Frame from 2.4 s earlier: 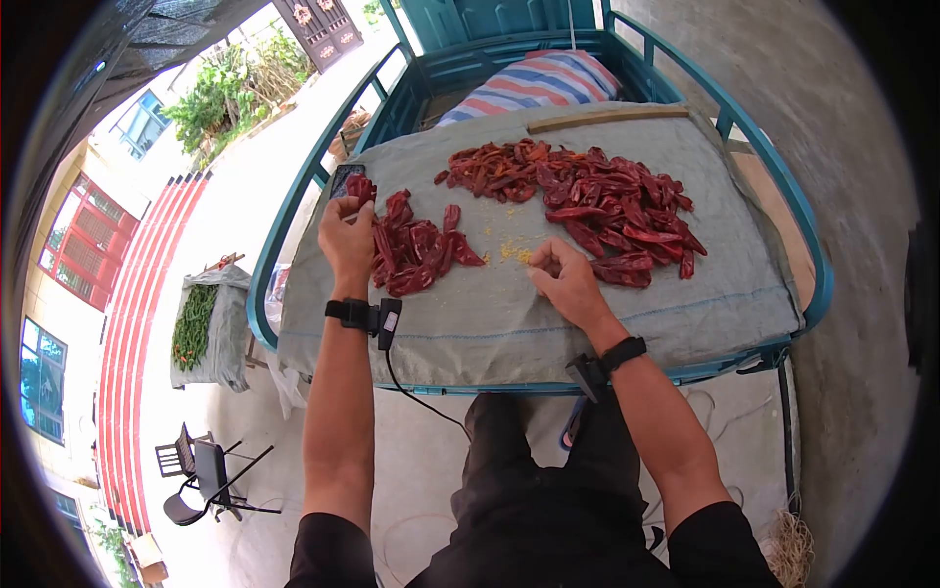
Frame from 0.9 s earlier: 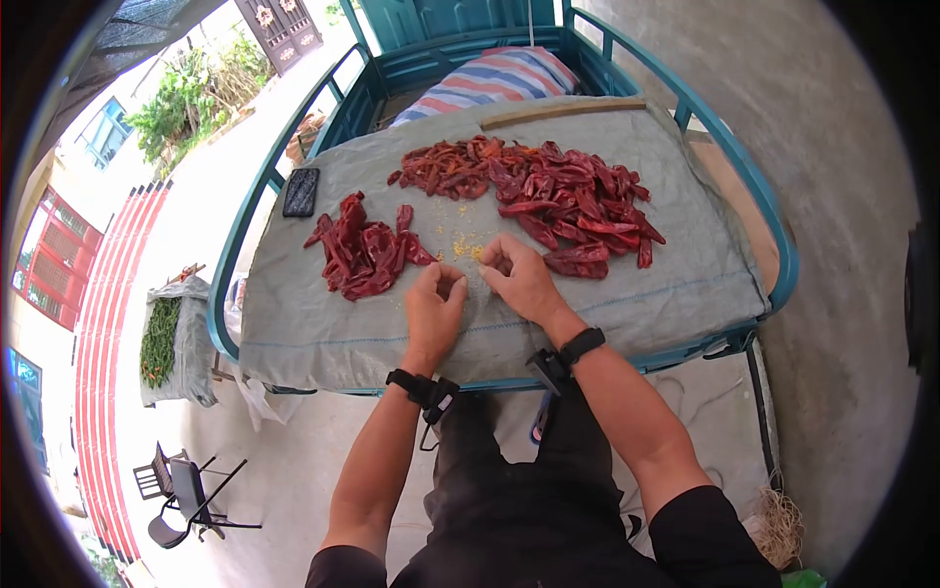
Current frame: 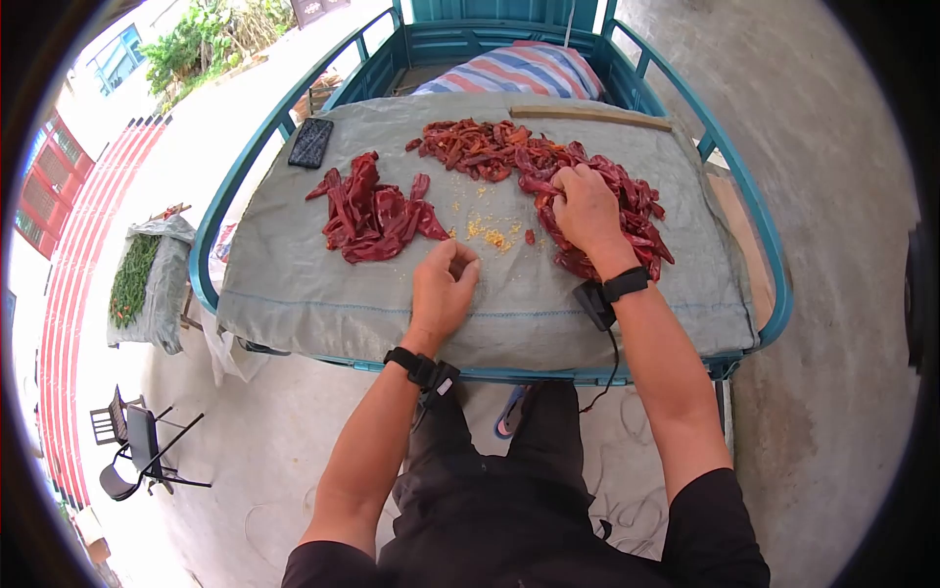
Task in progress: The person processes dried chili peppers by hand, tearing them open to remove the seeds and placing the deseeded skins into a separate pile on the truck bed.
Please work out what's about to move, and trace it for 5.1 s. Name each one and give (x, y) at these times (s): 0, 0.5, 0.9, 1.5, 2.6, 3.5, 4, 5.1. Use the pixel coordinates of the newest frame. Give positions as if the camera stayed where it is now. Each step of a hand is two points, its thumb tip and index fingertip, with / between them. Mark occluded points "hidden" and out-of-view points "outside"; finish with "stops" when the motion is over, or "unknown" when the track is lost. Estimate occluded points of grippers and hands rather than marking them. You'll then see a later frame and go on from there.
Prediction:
pair of dried red chili peppers: hidden (539, 210) (527, 199) (488, 228) (481, 234) (476, 236) (478, 233) (348, 199)
left hand: (476, 264)/(470, 263) (475, 266)/(471, 262) (476, 265)/(471, 261) (475, 258)/(468, 241) (470, 259)/(466, 245) (473, 259)/(460, 243) (471, 256)/(456, 248) (425, 239)/(421, 228)
right hand: (562, 194)/(561, 186) (550, 231)/(559, 212) (530, 221)/(544, 208) (482, 245)/(487, 244) (483, 258)/(487, 247) stops

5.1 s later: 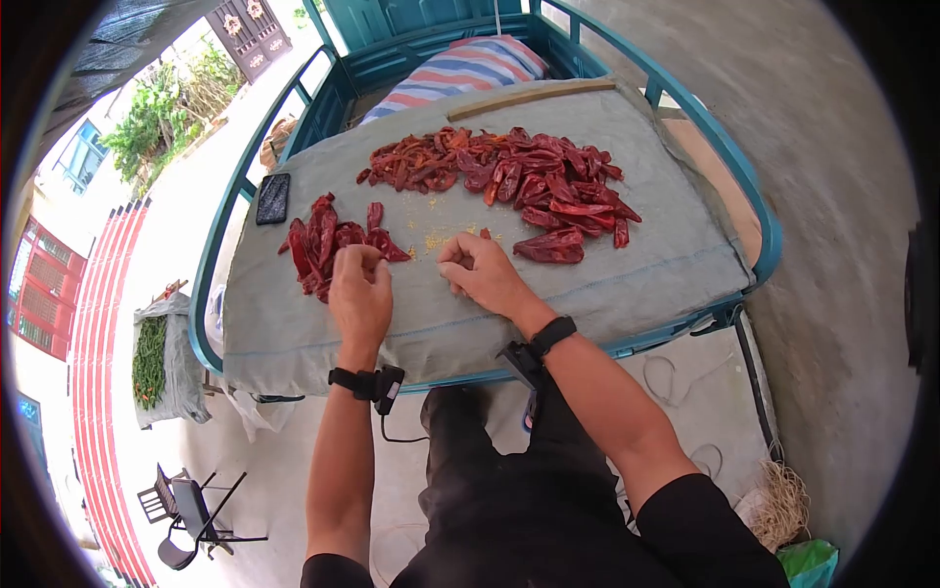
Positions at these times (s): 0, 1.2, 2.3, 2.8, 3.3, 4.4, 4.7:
pair of flat dried red chili peppers: hidden (536, 230) (432, 241) (414, 245) (426, 244) (435, 242) (436, 246)
left hand: (380, 266)/(373, 257) (431, 279)/(425, 275) (432, 278)/(429, 271) (419, 264)/(425, 266) (419, 265)/(426, 263) (429, 274)/(426, 251) (441, 281)/(432, 252)
right hand: (440, 267)/(443, 264) (527, 260)/(523, 245) (448, 251)/(455, 238) (435, 291)/(436, 274) (445, 263)/(455, 254) (442, 265)/(446, 257) (439, 268)/(443, 260)

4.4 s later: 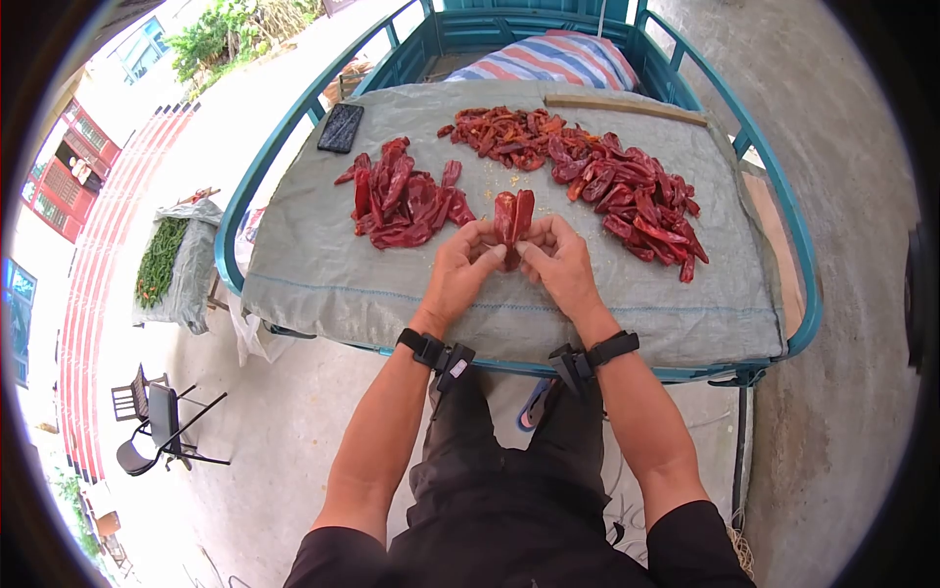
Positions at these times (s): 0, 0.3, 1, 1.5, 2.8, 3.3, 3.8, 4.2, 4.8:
pair of flat dried red chili peppers: (513, 219) (512, 223) (461, 193) (406, 192) (409, 200) stops
left hand: (505, 251)/(506, 226) (513, 261)/(511, 229) (473, 229)/(456, 212) (412, 212)/(394, 204) (491, 234)/(482, 226) (507, 245)/(501, 241) stops
right hand: (520, 245)/(525, 239) (516, 247)/(522, 240) (527, 243)/(530, 239) (527, 242)/(531, 239) (526, 243)/(530, 239) (522, 245)/(526, 241) (547, 244)/(554, 223) (634, 251)/(644, 204) (584, 252)/(580, 224)

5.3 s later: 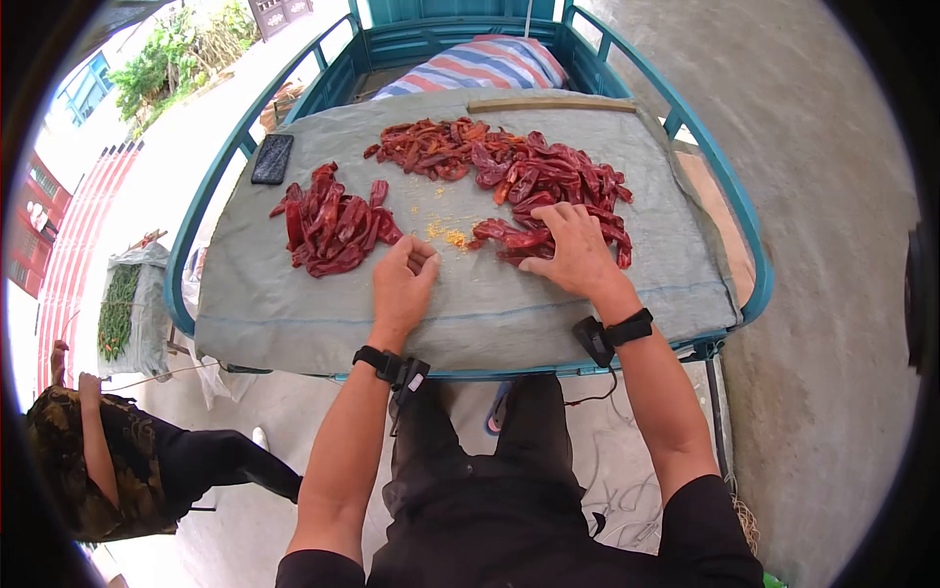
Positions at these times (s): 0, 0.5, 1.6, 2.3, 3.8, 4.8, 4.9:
short dried red chili peppers: (496, 232) (473, 243) (466, 208) (438, 222) (424, 231) stops
left hand: (436, 257)/(430, 258) (436, 258)/(430, 258) (432, 256)/(425, 252) (416, 252)/(420, 226) (417, 249)/(410, 231) (420, 252)/(408, 238) (417, 248)/(405, 238)
right hand: (529, 265)/(538, 215) (489, 257)/(509, 211) (458, 225)/(458, 195) (428, 237)/(430, 223) (439, 302)/(434, 283) (441, 294)/(443, 283) (442, 293)/(442, 283)

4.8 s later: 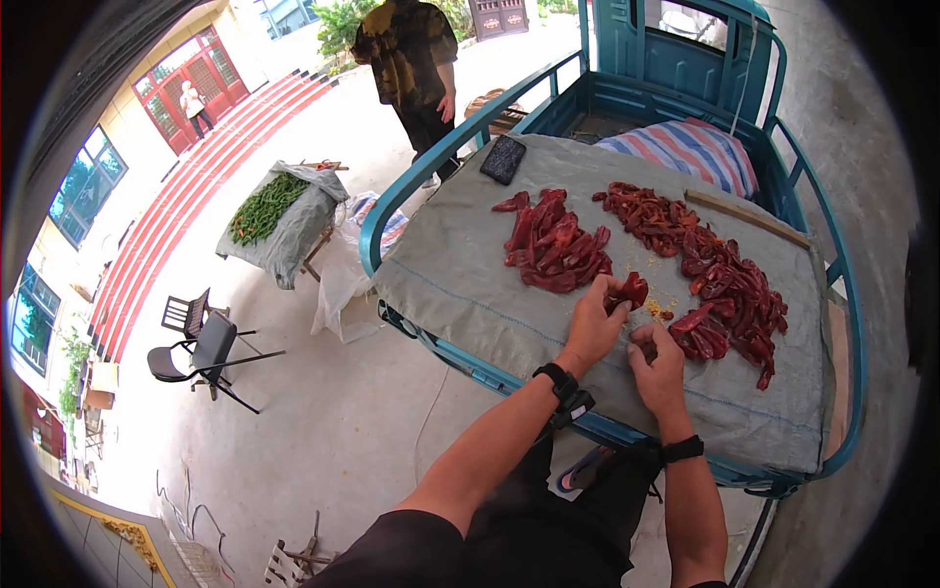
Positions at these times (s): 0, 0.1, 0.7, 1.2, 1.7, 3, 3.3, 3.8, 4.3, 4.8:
short dried red chili peppers: (629, 291) (628, 291) (569, 216) (528, 207) (495, 233) stops
broad dried red chili peppers: hidden hidden hidden hidden (694, 332) (677, 336) (686, 328) (648, 313) (639, 315) (640, 313)
left hand: (627, 305)/(623, 290) (627, 301)/(622, 289) (575, 231)/(563, 223) (543, 216)/(530, 200) (627, 322)/(629, 313) (621, 324)/(622, 316) (621, 326)/(622, 317) (626, 311)/(628, 303) (622, 305)/(616, 293) (625, 312)/(626, 296)
right hand: (633, 348)/(638, 340) (634, 348)/(638, 340) (635, 346)/(638, 342) (634, 345)/(638, 342) (635, 348)/(639, 340) (678, 343)/(686, 338) (687, 344)/(689, 336) (644, 313)/(643, 310) (636, 315)/(636, 313) (634, 320)/(641, 309)

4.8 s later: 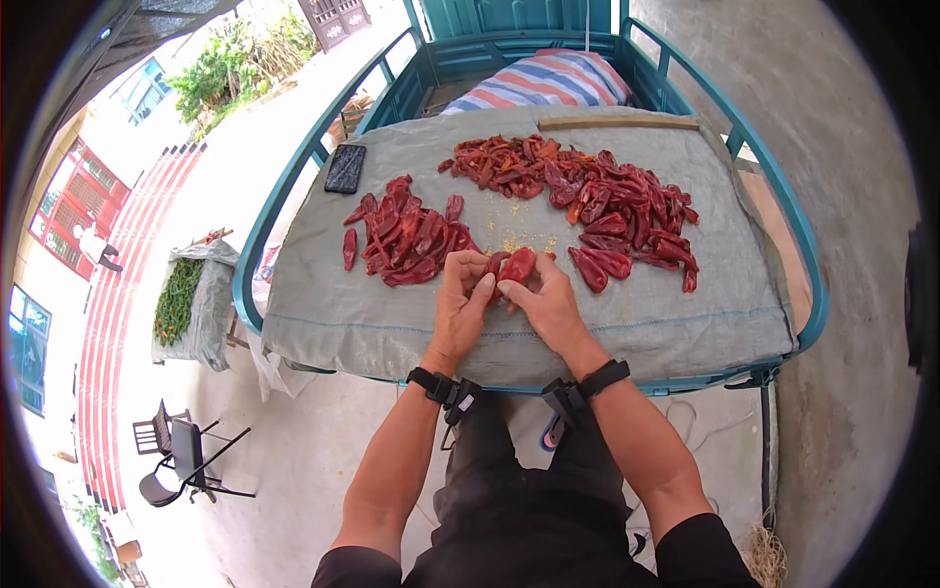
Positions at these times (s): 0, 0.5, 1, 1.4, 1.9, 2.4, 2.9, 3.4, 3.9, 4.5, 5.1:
broad dried red chili peppers: (513, 269) (508, 264) (477, 246) (429, 238) (438, 253) stops
long pointed dried red chili pepper: (587, 269) (587, 269) (587, 269) (587, 269) (587, 269) (587, 269) (586, 266) (584, 263) (582, 260) (563, 281) (562, 289)
left hand: (491, 276)/(485, 260) (498, 283)/(485, 259) (477, 266)/(450, 253) (414, 245)/(405, 234) (486, 287)/(484, 277) (479, 284)/(477, 277) stops
right hand: (502, 282)/(508, 266) (511, 278)/(512, 261) (508, 281)/(512, 266) (506, 284)/(507, 273) (503, 286)/(505, 274) (598, 248)/(598, 238) (549, 256)/(546, 249) (568, 239)/(563, 217) (592, 273)/(598, 249) (564, 294)/(574, 265) (571, 304)/(578, 274)

